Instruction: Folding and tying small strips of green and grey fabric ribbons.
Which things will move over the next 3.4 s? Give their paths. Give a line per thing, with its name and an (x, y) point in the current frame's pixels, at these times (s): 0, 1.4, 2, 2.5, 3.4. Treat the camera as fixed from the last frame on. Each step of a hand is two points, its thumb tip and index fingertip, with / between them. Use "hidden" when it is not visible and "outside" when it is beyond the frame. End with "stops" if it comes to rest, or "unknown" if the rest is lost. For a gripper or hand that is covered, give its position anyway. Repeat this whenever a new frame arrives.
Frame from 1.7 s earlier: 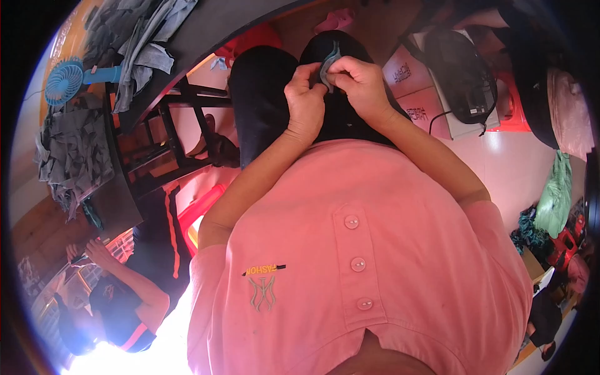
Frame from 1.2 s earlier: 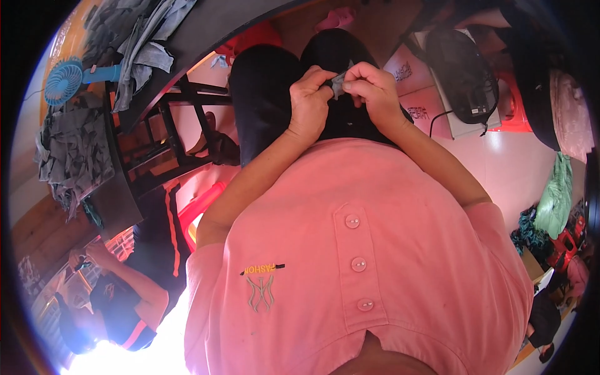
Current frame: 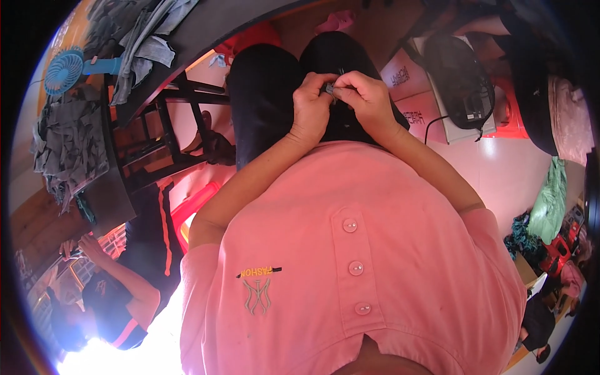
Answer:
green and grey fabric strip: (330, 89) (331, 87) (330, 93) (328, 94) (324, 102)
left hand: (329, 94)/(335, 87) (328, 95)/(335, 87) (326, 98)/(333, 86) (325, 99)/(330, 85) (321, 104)/(326, 95)

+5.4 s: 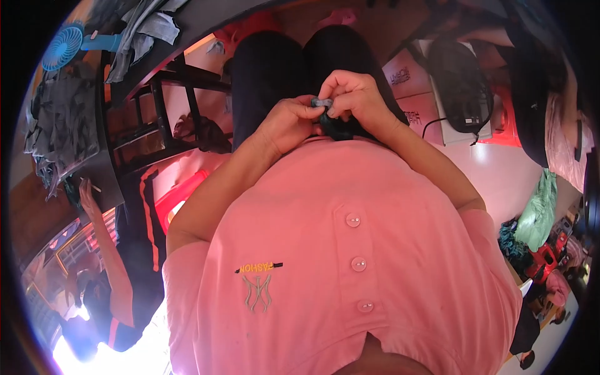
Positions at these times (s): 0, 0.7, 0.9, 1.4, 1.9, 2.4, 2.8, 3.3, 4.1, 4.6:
green and grey fabric strip: (325, 109) (316, 152) (312, 146) (314, 102) (345, 90) (344, 90) (350, 85) (343, 88) (348, 90) (345, 94)
left hand: (321, 105)/(327, 101) (313, 161)/(321, 151) (313, 163)/(321, 150) (311, 101)/(318, 102) (338, 109)/(349, 103) (339, 93)/(344, 95) (352, 91)/(354, 93) (334, 84)/(341, 93) (338, 87)/(346, 93) (351, 96)/(353, 97)
right hand: (335, 108)/(327, 101) (335, 149)/(319, 140) (332, 147)/(318, 135) (328, 102)/(317, 90) (327, 59)/(333, 53) (341, 59)/(349, 59) (347, 60)/(353, 58) (358, 90)/(354, 83) (361, 95)/(363, 89) (343, 83)/(345, 84)

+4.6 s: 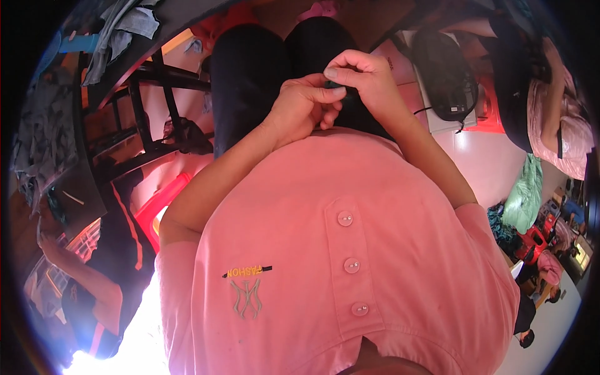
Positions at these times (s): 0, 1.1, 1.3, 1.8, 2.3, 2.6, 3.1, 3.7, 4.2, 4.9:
green and grey fabric strip: (333, 85) (358, 77) (339, 87) (289, 48) (302, 58) (305, 61) (306, 65) (311, 91) (323, 80) (334, 75)
left hand: (339, 88)/(340, 88) (356, 103)/(357, 114) (340, 86)/(334, 122) (266, 52)/(293, 117) (279, 57)/(326, 91) (291, 58)/(336, 89) (272, 45)/(317, 79) (285, 55)/(325, 85) (327, 75)/(329, 105) (350, 90)/(343, 100)
right hand: (331, 74)/(332, 75) (300, 55)/(305, 52) (295, 60)/(297, 55) (363, 76)/(363, 62) (342, 57)/(343, 46) (344, 59)/(350, 54) (369, 84)/(379, 72) (346, 106)/(356, 98) (342, 70)/(340, 98) (354, 78)/(353, 89)

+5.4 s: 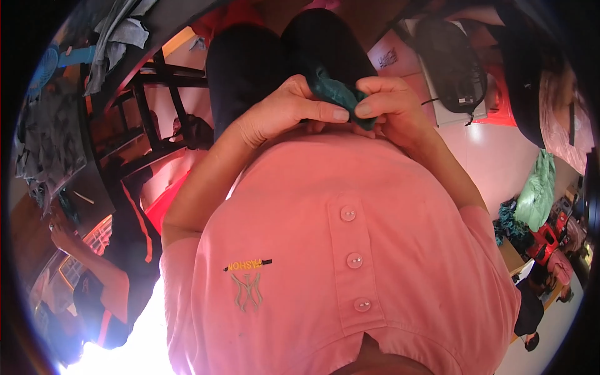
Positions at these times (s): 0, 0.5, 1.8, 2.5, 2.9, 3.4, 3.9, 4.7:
green and grey fabric strip: (336, 93) (325, 98) (356, 78) (357, 77) (345, 69) (336, 50) stops
left hand: (341, 110)/(338, 113) (313, 134)/(314, 124) (323, 71)/(320, 63) (324, 73)/(326, 62) (328, 65)/(327, 49) (330, 52)/(326, 49) (329, 58)/(329, 57) (329, 58)/(323, 52)
right hand: (361, 106)/(380, 111) (372, 111)/(387, 114) (388, 96)/(394, 91) (367, 67)/(366, 56) (345, 60)/(344, 56) (343, 47)/(343, 44) (344, 49)/(346, 45) (351, 48)/(344, 52)

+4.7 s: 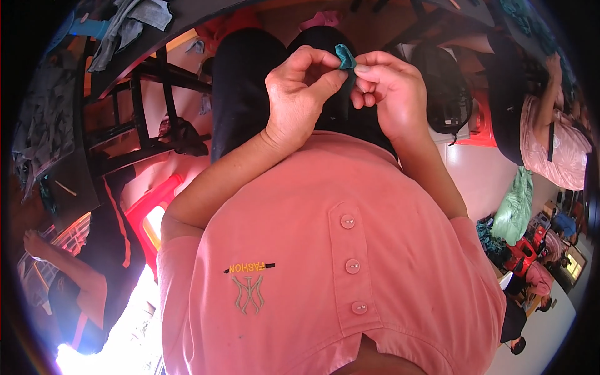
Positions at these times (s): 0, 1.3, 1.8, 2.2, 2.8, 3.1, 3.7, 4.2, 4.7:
green and grey fabric strip: (347, 69) (353, 91) (348, 79) (348, 90) (356, 84) (352, 86) (353, 96) (353, 109) (364, 89)
left hand: (341, 75)/(337, 68) (345, 85)/(342, 80) (342, 90)/(341, 86) (333, 91)/(336, 92) (342, 95)/(342, 89) (338, 89)/(340, 88) (344, 96)/(346, 97) (338, 99)/(339, 95) (342, 88)/(344, 84)
right hand: (363, 68)/(355, 71) (367, 80)/(360, 83) (359, 86)/(359, 84) (347, 107)/(346, 83) (347, 109)/(360, 101) (344, 111)/(352, 98) (343, 118)/(350, 107) (355, 106)/(359, 95) (375, 89)/(372, 81)

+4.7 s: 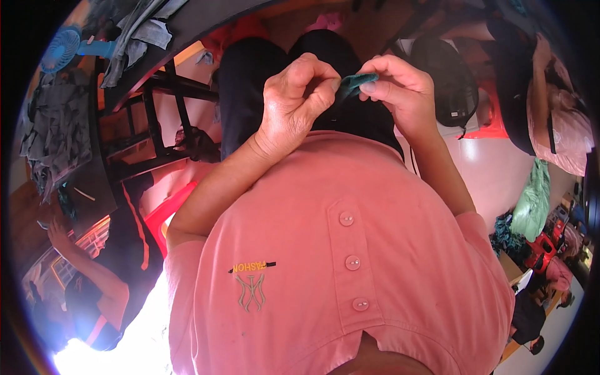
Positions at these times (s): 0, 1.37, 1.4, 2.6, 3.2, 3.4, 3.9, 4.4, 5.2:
green and grey fabric strip: (354, 84) (425, 41) (424, 42) outside outside outside outside hidden hidden
left hand: (332, 85)/(333, 82) (371, 44)/(382, 61) (367, 48)/(378, 63) outside outside outside outside outside (121, 34)/(119, 38)
right hand: (366, 83)/(362, 76) (467, 12)/(462, 9) (468, 16)/(464, 12) outside outside outside outside outside (296, 31)/(299, 28)

